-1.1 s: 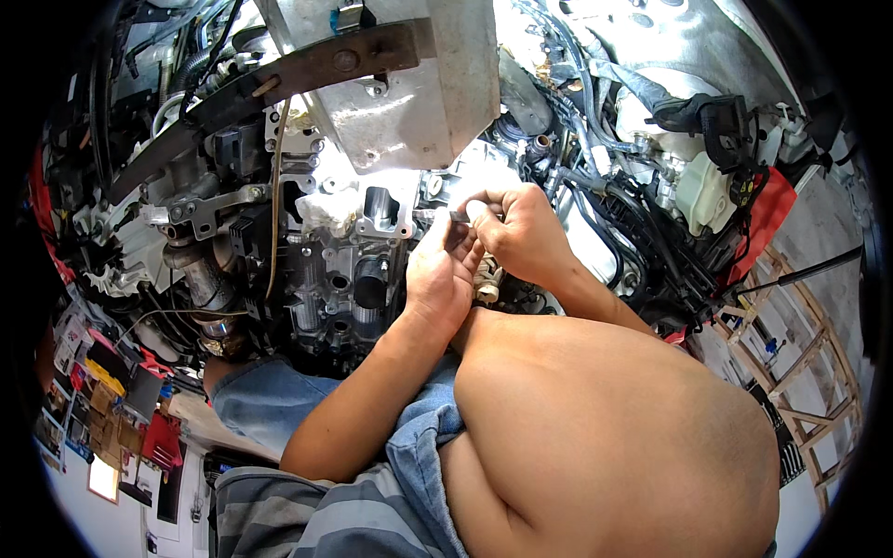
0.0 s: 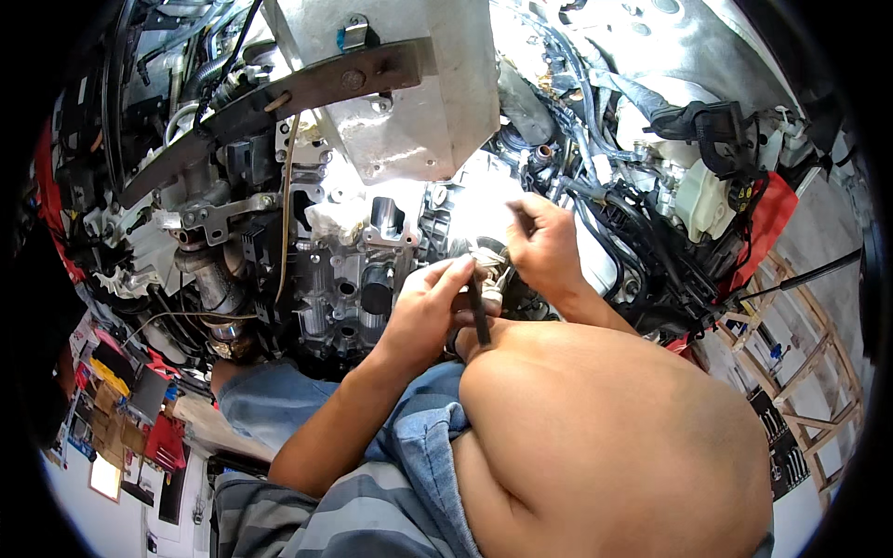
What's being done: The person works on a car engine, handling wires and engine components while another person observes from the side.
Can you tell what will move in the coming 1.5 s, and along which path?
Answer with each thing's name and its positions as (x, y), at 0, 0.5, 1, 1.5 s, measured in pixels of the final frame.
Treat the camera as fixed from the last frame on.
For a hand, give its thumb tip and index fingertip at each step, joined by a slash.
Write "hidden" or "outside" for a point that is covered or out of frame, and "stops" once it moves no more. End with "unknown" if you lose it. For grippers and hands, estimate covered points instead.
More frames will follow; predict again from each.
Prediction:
long thin black rod tool: (476, 303) (319, 289) (348, 275) (346, 276)
left hand: (460, 255)/(480, 267) (312, 287)/(337, 281) (339, 270)/(356, 266) (342, 270)/(358, 266)
right hand: (504, 211)/(502, 206) (430, 192)/(449, 187) (430, 198)/(440, 195) (433, 190)/(442, 191)

